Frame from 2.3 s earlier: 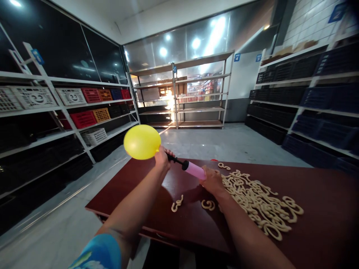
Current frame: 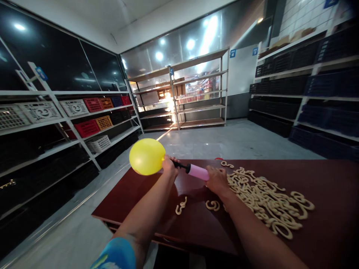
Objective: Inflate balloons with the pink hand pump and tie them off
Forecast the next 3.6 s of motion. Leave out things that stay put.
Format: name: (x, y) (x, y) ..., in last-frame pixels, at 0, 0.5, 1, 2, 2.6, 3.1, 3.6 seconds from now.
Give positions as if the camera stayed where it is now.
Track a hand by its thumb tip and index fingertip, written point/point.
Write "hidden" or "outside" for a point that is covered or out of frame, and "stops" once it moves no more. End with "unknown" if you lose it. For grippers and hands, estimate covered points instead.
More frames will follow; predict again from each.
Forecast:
yellow balloon: (148, 157) (135, 152) (141, 171) (204, 155) (151, 154) (176, 155) (151, 166)
pink hand pump: (195, 171) (196, 171) (208, 181) (269, 199) stops
left hand: (168, 153)/(169, 158) (164, 152)/(165, 157) (173, 162)/(173, 168) (194, 189)/(191, 195) (172, 178)/(170, 182) (165, 175)/(165, 179) (161, 174)/(162, 177)
right hand: (207, 178)/(206, 172) (208, 179)/(207, 171) (185, 178)/(187, 172) (186, 180)/(181, 180) (207, 182)/(207, 180) (216, 166)/(218, 169) (212, 162)/(213, 164)

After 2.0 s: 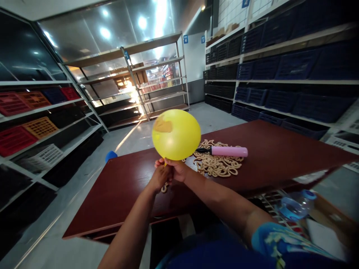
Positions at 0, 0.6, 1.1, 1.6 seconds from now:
yellow balloon: (177, 135) (125, 147) (151, 142) (128, 159)
left hand: (174, 166)/(172, 172) (152, 164)/(151, 167) (145, 164)/(145, 166) (140, 163)/(142, 166)
right hand: (166, 160)/(161, 163) (183, 158)/(183, 156) (188, 143)/(189, 146) (184, 140)/(185, 142)

